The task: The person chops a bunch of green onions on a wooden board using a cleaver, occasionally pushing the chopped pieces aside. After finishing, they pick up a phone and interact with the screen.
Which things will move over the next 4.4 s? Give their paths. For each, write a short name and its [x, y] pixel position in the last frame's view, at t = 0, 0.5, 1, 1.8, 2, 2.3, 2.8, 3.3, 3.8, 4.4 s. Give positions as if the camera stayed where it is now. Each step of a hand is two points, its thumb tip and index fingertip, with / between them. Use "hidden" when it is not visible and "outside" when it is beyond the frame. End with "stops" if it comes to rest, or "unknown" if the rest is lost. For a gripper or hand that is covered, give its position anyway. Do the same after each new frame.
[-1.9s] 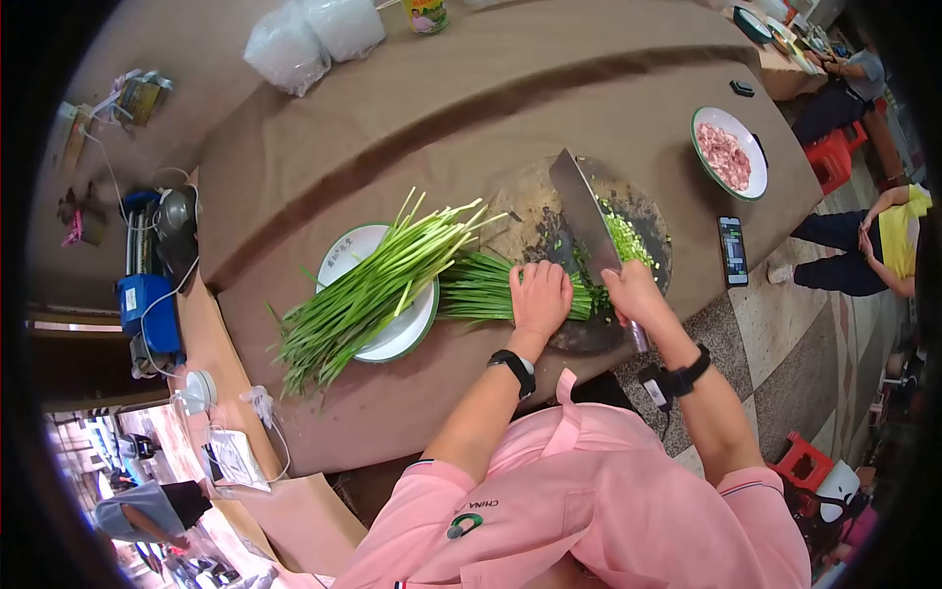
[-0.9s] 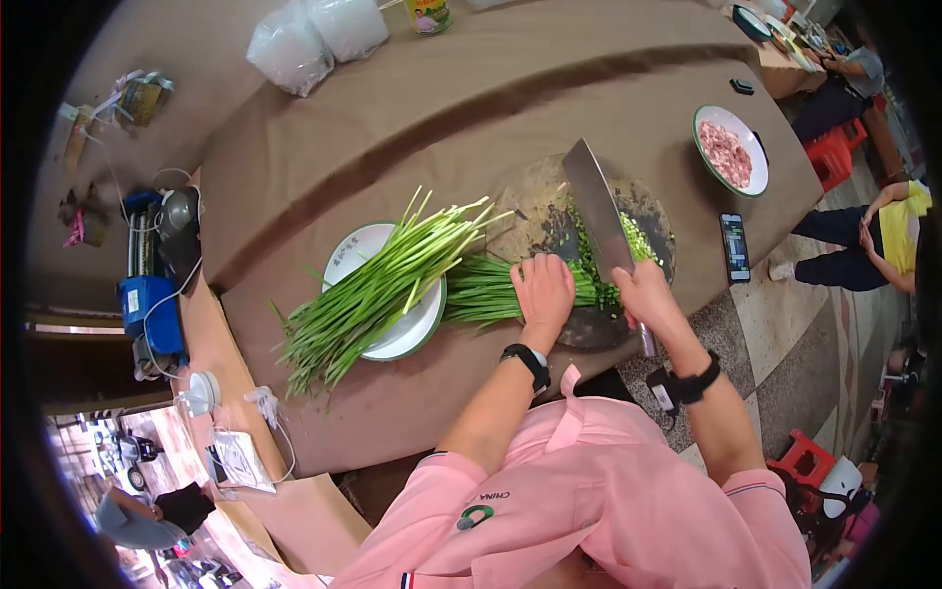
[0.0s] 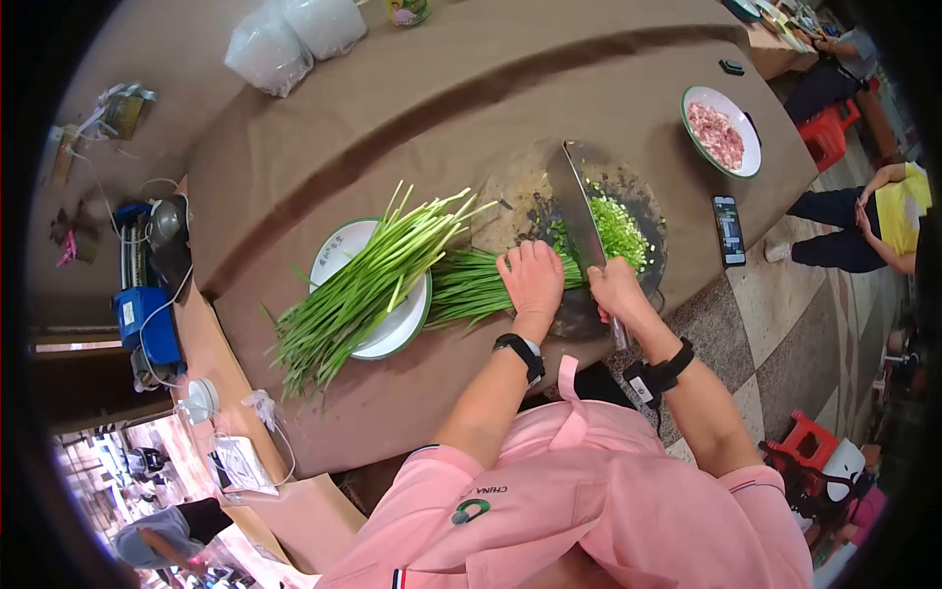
steel cleaver: [577, 215] [583, 243] [581, 246] [586, 233] [573, 239] [572, 242] [586, 220] [578, 257] [562, 197] [585, 251]
right hand: [591, 270]/[598, 299] [601, 299]/[611, 329] [597, 302]/[607, 328] [601, 293]/[611, 322] [596, 299]/[608, 317] [594, 300]/[608, 317] [606, 280]/[617, 311] [601, 315]/[613, 332] [580, 248]/[592, 272] [590, 315]/[593, 344]

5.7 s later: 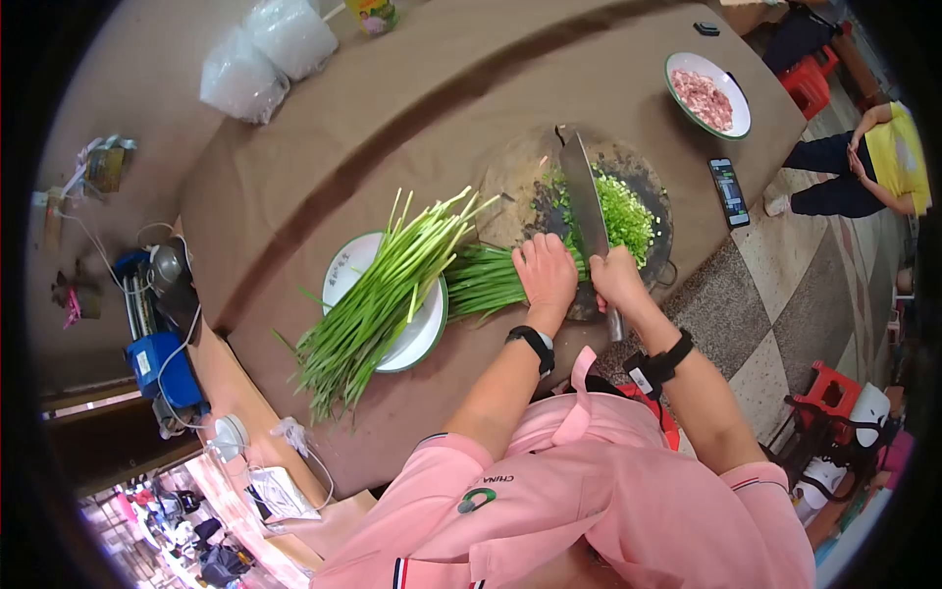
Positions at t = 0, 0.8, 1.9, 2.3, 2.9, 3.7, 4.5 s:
steel cleaver: [586, 202] [585, 228] [575, 211] [560, 185] [577, 231] [557, 208] [585, 226]
right hand: [593, 262]/[597, 288] [614, 284]/[623, 301] [597, 265]/[608, 291] [587, 235]/[597, 258] [609, 280]/[621, 300] [589, 258]/[605, 283] [615, 283]/[630, 310]

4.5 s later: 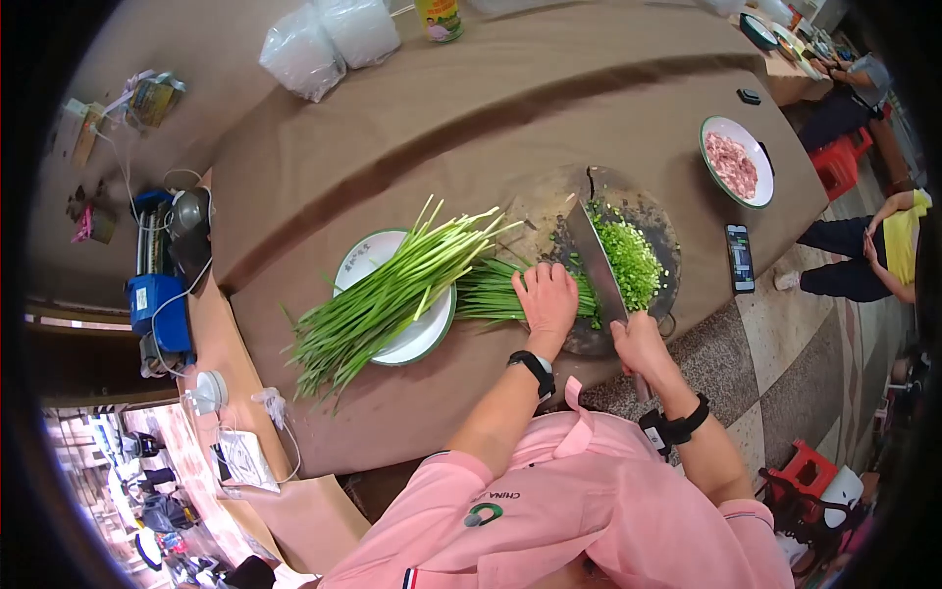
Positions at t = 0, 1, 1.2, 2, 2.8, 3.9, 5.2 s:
bunch of green onions with trimmed ends: [518, 292] [517, 293] [517, 293] [517, 291] [519, 293] [533, 289] [540, 287]
right hand: [614, 324]/[624, 351] [612, 339]/[620, 366] [599, 312]/[605, 338] [603, 339]/[604, 366] [605, 331]/[611, 358] [636, 306]/[641, 289] [646, 305]/[649, 283]

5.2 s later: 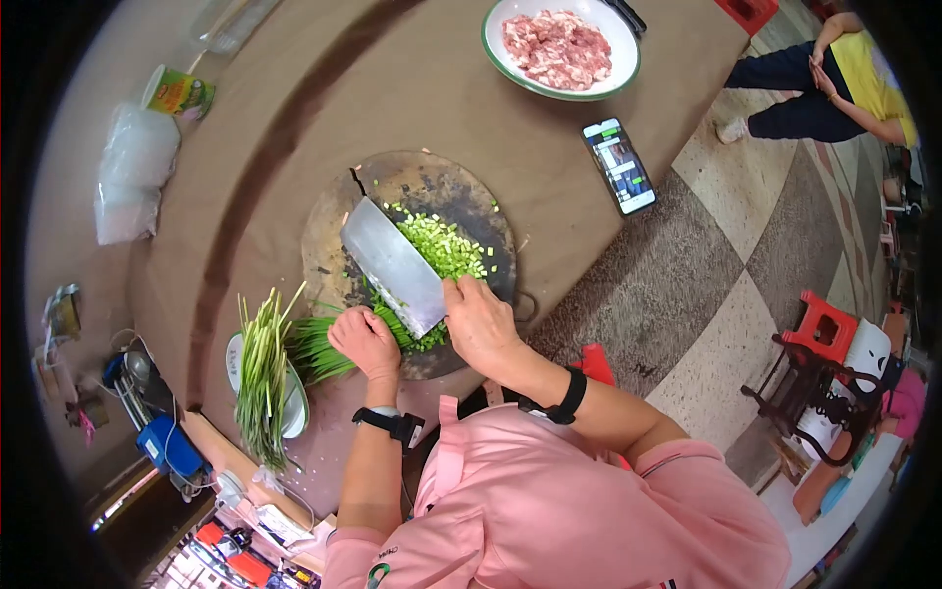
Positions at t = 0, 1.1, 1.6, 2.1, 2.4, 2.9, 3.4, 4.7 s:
right hand: [459, 318]/[454, 289] [595, 157]/[607, 99] [589, 159]/[597, 100] [590, 158]/[598, 99] [603, 151]/[618, 98] [644, 196]/[657, 183] [629, 201]/[652, 185] [627, 203]/[654, 184]

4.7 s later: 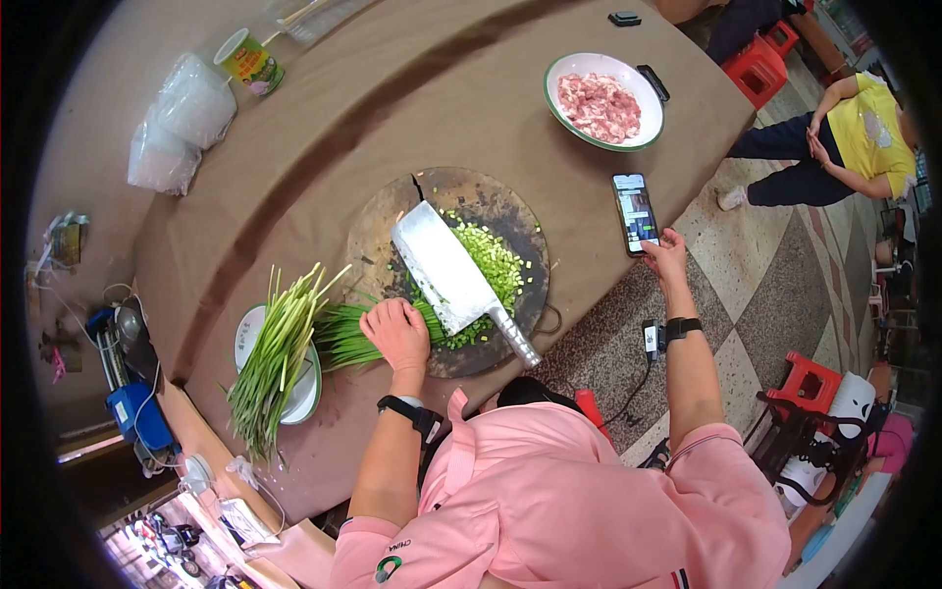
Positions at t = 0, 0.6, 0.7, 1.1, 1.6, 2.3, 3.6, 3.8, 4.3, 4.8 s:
steel cleaver: [446, 271] [446, 271] [446, 271] [446, 271] [446, 271] [446, 271] [442, 263] [452, 287] [426, 294] [429, 292]
left hand: [407, 307]/[404, 306] [406, 306]/[403, 306] [407, 306]/[403, 306] [406, 307]/[403, 306] [407, 306]/[403, 306] [408, 305]/[402, 305] [416, 323]/[398, 303] [421, 347]/[390, 306] [423, 330]/[395, 299] [412, 313]/[399, 303]
right hand: [642, 242]/[664, 230] [642, 244]/[665, 230] [643, 244]/[666, 229] [643, 243]/[665, 229] [643, 243]/[667, 232] [644, 241]/[668, 231] [458, 344]/[459, 342] [473, 361]/[472, 354] [447, 364]/[450, 356] [449, 365]/[460, 362]

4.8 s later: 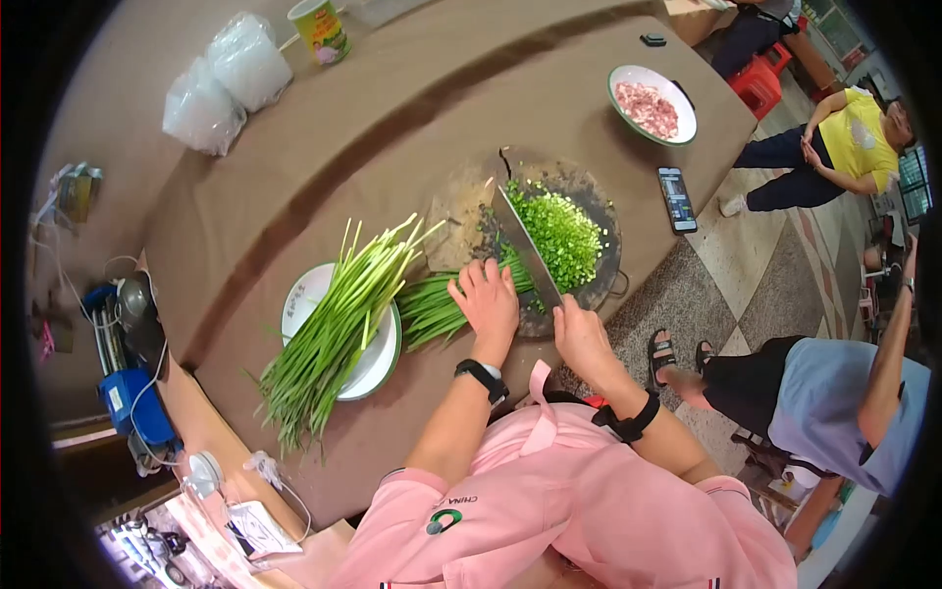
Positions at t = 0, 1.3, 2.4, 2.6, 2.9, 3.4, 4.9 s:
steel cleaver: [527, 249] [523, 224] [521, 201] [515, 236] [503, 207] [531, 248] [519, 207]
right hand: [558, 311]/[564, 309] [551, 280]/[560, 289] [545, 253]/[557, 273] [550, 282]/[561, 292] [527, 254]/[538, 269] [561, 298]/[573, 310] [538, 255]/[544, 277]

